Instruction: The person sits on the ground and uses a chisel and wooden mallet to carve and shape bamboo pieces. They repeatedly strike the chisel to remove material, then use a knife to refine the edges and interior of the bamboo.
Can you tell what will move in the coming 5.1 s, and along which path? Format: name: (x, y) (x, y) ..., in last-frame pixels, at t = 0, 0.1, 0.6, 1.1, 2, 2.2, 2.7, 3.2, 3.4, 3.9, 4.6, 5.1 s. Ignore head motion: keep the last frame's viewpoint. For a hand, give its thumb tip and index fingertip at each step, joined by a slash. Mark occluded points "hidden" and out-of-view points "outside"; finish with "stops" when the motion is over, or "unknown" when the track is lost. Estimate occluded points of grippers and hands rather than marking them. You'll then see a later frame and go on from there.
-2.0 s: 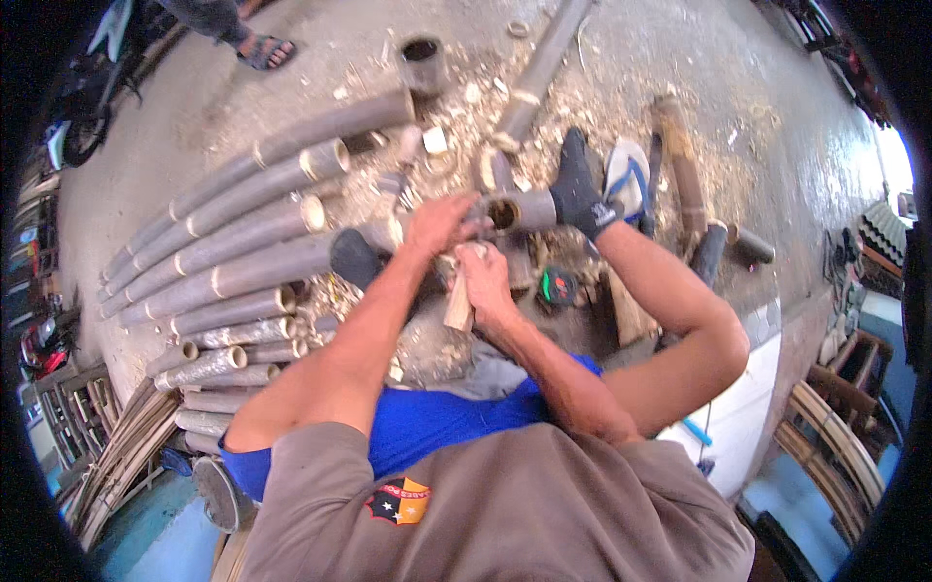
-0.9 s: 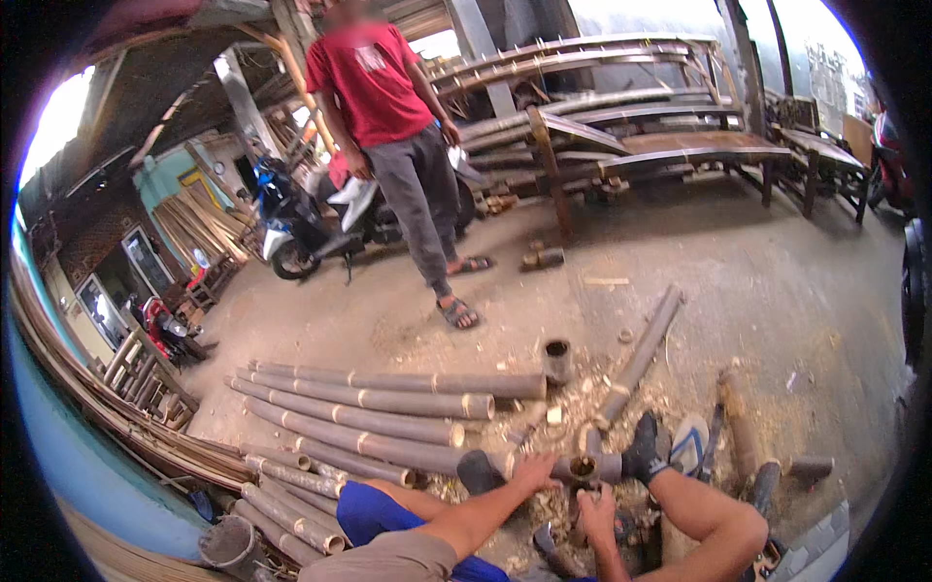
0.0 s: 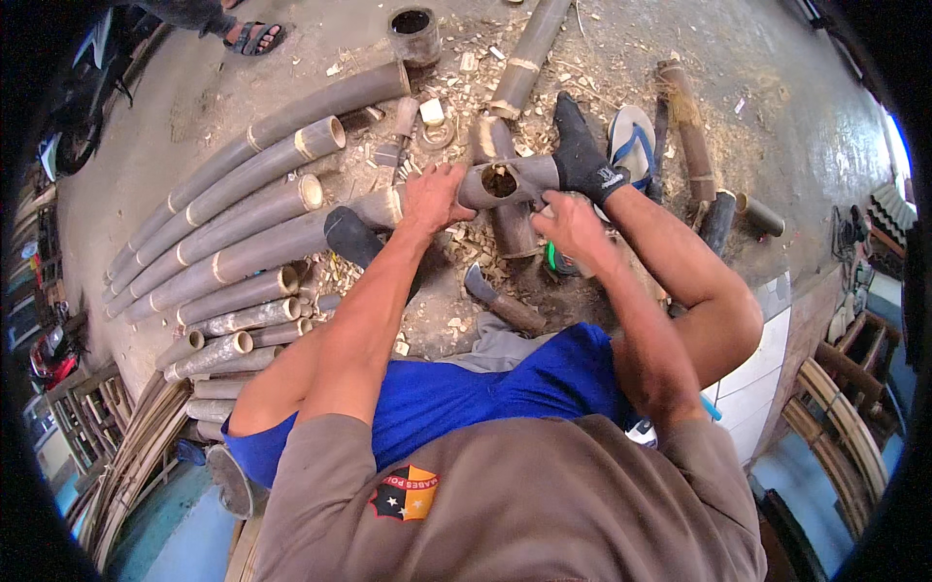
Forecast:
knife with pale wooden handle: (555, 218) (570, 208) (551, 216) (464, 237) (556, 300) (543, 294) (531, 277) (604, 161) (554, 80) (486, 125) (569, 141) (517, 119)
long bamboo pole with carved hole: (320, 231) (323, 228) (313, 232) (317, 232) (299, 249) (297, 258) (298, 242) (349, 219) stops
left hand: (469, 216)/(464, 168) (471, 217)/(465, 170) (471, 211)/(461, 167) (462, 198)/(457, 173) (490, 212)/(467, 167) (495, 199)/(462, 170) (463, 186)/(449, 180) (582, 136)/(564, 137) (529, 69)/(540, 111) (467, 118)/(507, 135) (564, 132)/(570, 140) (512, 111)/(519, 137)
right hand: (538, 218)/(548, 208) (545, 210)/(554, 200) (523, 213)/(538, 206) (463, 195)/(457, 208) (541, 289)/(558, 248) (533, 300)/(551, 253) (529, 305)/(538, 250) (627, 123)/(598, 126) (568, 51)/(556, 49) (446, 99)/(456, 98) (567, 100)/(561, 106) (520, 95)/(522, 95)

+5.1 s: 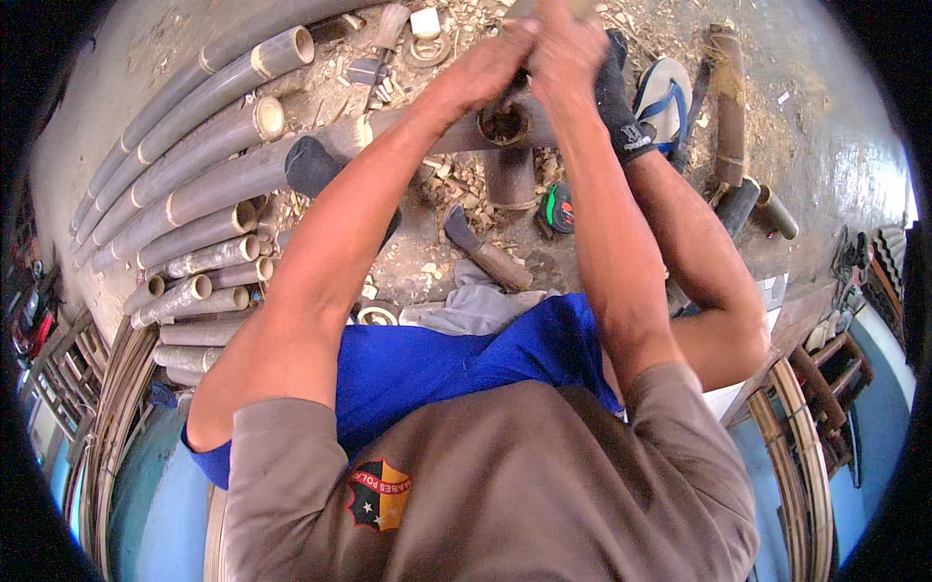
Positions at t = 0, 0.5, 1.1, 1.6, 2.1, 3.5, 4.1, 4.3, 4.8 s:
knife with pale wooden handle: (533, 44) (406, 94) (477, 42) (603, 78) (500, 60) (590, 119) (506, 242) (484, 212) (589, 153)
long bamboo pole with carved hole: (306, 150) (306, 150) (306, 150) (306, 150) (306, 150) (306, 150) (277, 174) stops
left hand: (530, 34)/(531, 64) (434, 131)/(431, 111) (455, 30)/(505, 63) (583, 57)/(568, 115) (508, 33)/(501, 76) (598, 92)/(545, 116) (462, 150)/(466, 85) (483, 151)/(466, 92) (496, 152)/(459, 97)
right hand: (542, 17)/(543, 16) (368, 111)/(387, 86) (445, 5)/(467, 6) (602, 32)/(601, 44) outside/(484, 5) (622, 122)/(675, 105) (494, 215)/(502, 199) (481, 186)/(491, 175) (550, 165)/(564, 152)

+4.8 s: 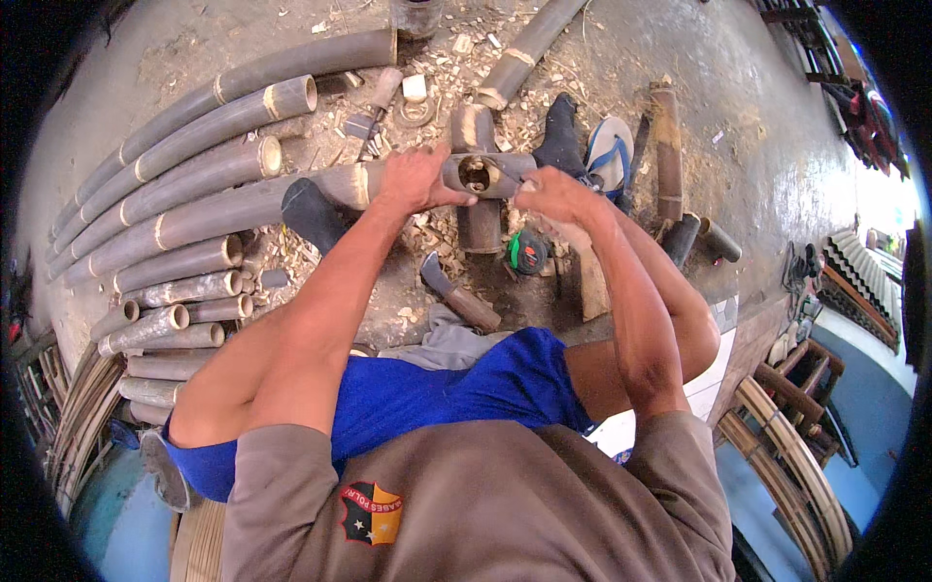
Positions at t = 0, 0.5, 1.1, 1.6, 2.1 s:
knife with pale wooden handle: (546, 201) (432, 206) (470, 291) (472, 270) (472, 270)
wooden-handled chisel: (379, 105) (379, 105) (379, 105) (390, 97) (353, 77)
left hand: (468, 202)/(437, 155) (438, 186)/(438, 152) (428, 200)/(428, 148) (403, 107)/(377, 95) (352, 63)/(349, 65)
right hand: (514, 211)/(524, 202) (452, 166)/(442, 178) (452, 294)/(466, 272) (653, 161)/(666, 154) (639, 168)/(663, 165)

